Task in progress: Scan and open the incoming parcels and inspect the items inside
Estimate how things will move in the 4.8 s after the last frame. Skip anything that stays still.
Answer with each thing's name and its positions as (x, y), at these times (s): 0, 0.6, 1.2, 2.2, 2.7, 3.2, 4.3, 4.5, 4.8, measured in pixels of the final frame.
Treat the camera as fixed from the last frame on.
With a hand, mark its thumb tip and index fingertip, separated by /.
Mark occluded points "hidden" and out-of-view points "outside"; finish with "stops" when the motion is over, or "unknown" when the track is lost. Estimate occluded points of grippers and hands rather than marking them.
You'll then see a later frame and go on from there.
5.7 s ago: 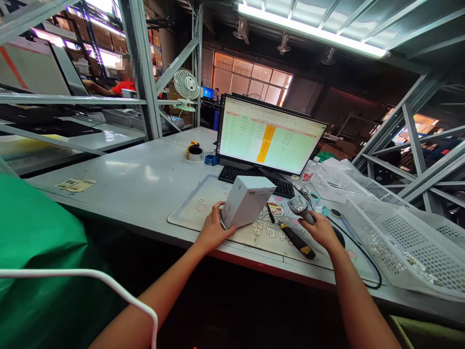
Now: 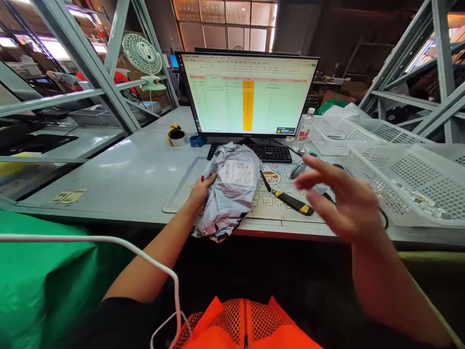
grey barcode scanner: (302, 172) (303, 171) (270, 165) (301, 177) stops
grey plastic mailer bag: (228, 190) (230, 202) (230, 203) (231, 206) (231, 206) (233, 207) (205, 155) (205, 192) (201, 193)
black and yellow utility knife: (293, 202) (293, 202) (293, 202) (293, 202) hidden hidden (288, 199) (291, 196) (257, 183)
left hand: (218, 173)/(218, 171) (223, 186)/(222, 191) (224, 187)/(220, 194) (225, 186)/(226, 191) (225, 186)/(227, 191) (224, 187)/(228, 189) (183, 163)/(185, 154) (209, 199)/(221, 196) (208, 206)/(221, 199)
right hand: (309, 200)/(304, 169) (300, 182)/(304, 178) (271, 184)/(278, 181) (264, 163)/(270, 152) (261, 162)/(268, 153) (258, 163)/(263, 155) (295, 204)/(292, 196) (298, 204)/(297, 195) (269, 184)/(267, 177)

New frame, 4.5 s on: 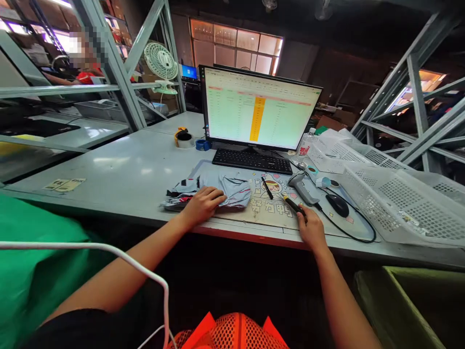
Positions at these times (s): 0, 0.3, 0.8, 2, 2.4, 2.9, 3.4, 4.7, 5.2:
grey plastic mailer bag: (211, 194) (206, 195) (208, 196) (216, 209) (214, 207) (219, 214) (238, 234) (246, 297) hidden
black and yellow utility knife: (294, 205) (264, 188) (238, 188) (298, 210) stops
clear zip pouch with light blue trim: hidden hidden hidden hidden hidden (226, 207) (239, 212) (232, 328) (215, 212)
beige adhesive bra: hidden hidden hidden hidden hidden hidden hidden (231, 332) (214, 216)
left hand: (214, 201)/(226, 199) (212, 208)/(226, 203) (211, 209)/(226, 204) (223, 178)/(222, 184) (219, 177)/(219, 179) (220, 182)/(213, 188) (222, 200)/(230, 192) (231, 281)/(234, 268) (195, 218)/(202, 207)
right hand: (299, 213)/(297, 206) (275, 191)/(272, 185) (250, 190)/(247, 187) (227, 185)/(223, 184) (218, 197)/(224, 199) (234, 231)/(243, 240) (263, 214)/(258, 212) (244, 333)/(246, 288) unknown

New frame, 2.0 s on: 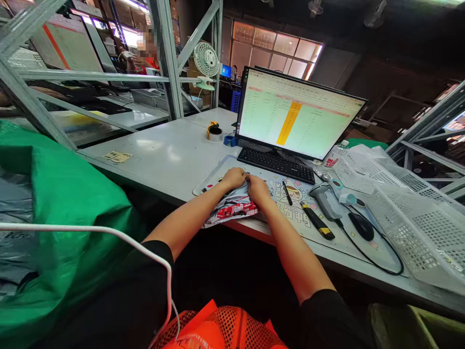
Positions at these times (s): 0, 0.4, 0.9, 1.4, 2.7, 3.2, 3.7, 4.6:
grey plastic mailer bag: (236, 202) (235, 200) (239, 207) (257, 230) (258, 291) hidden hidden hidden
clear zip pouch with light blue trim: hidden hidden (248, 202) (263, 209) (244, 315) (244, 204) (275, 181) (263, 165)
beige adhesive bra: hidden hidden hidden hidden (241, 319) (240, 207) (251, 187) (263, 163)
left hand: (248, 174)/(245, 180) (244, 173)/(242, 175) (244, 178)/(237, 182) (248, 194)/(255, 189) (245, 271)/(248, 261) (226, 205)/(230, 197) (261, 185)/(256, 170) (258, 168)/(254, 160)
right hand: (251, 181)/(246, 180) (242, 191)/(246, 194) (253, 227)/(260, 237) (285, 216)/(279, 214) (254, 323)/(258, 283) unknown

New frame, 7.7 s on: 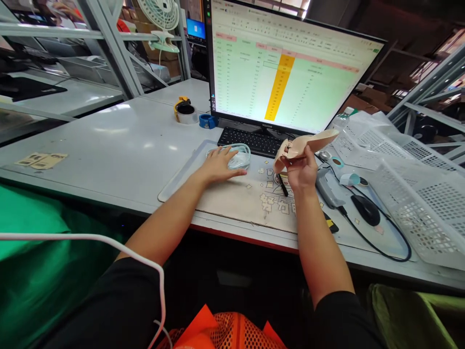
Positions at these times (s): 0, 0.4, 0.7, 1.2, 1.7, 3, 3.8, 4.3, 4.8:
clear zip pouch with light blue trim: (236, 157) (228, 156) (221, 156) (205, 154) (205, 154) (254, 164) (255, 166) (254, 166) (248, 161)
beige adhesive bra: (299, 148) (251, 154) (226, 153) (232, 150) (242, 162) (287, 161) (257, 165) (256, 165) (249, 158)
left hand: (245, 170)/(239, 151) (223, 131)/(244, 139) (221, 131)/(231, 137) (233, 144)/(245, 153) (237, 145)/(247, 138) (251, 175)/(247, 154) (254, 173)/(250, 154) (248, 164)/(244, 155) (237, 152)/(230, 140)
right hand: (308, 144)/(298, 144) (255, 165)/(251, 148) (270, 151)/(249, 163) (243, 181)/(244, 179) (243, 183)/(243, 173) (292, 161)/(300, 153) (263, 163)/(263, 160) (268, 166)/(265, 160) (259, 163)/(254, 166)

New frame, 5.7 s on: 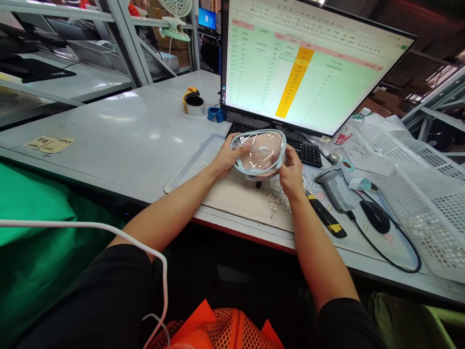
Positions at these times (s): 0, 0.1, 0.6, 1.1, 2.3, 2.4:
beige adhesive bra: (261, 153) (262, 155) (258, 157) (256, 160) (253, 165) (253, 165)
roll of light blue stickers: (360, 184) (360, 184) (360, 184) (360, 184) (382, 176) (379, 180)
left hand: (252, 145)/(244, 138) (253, 145)/(244, 137) (251, 142)/(241, 134) (252, 149)/(241, 139) (364, 179)/(381, 177) (369, 181)/(379, 181)
right hand: (272, 157)/(277, 143) (273, 157)/(281, 141) (261, 166)/(261, 155) (270, 159)/(277, 153) (366, 177)/(359, 175) (364, 179)/(355, 178)

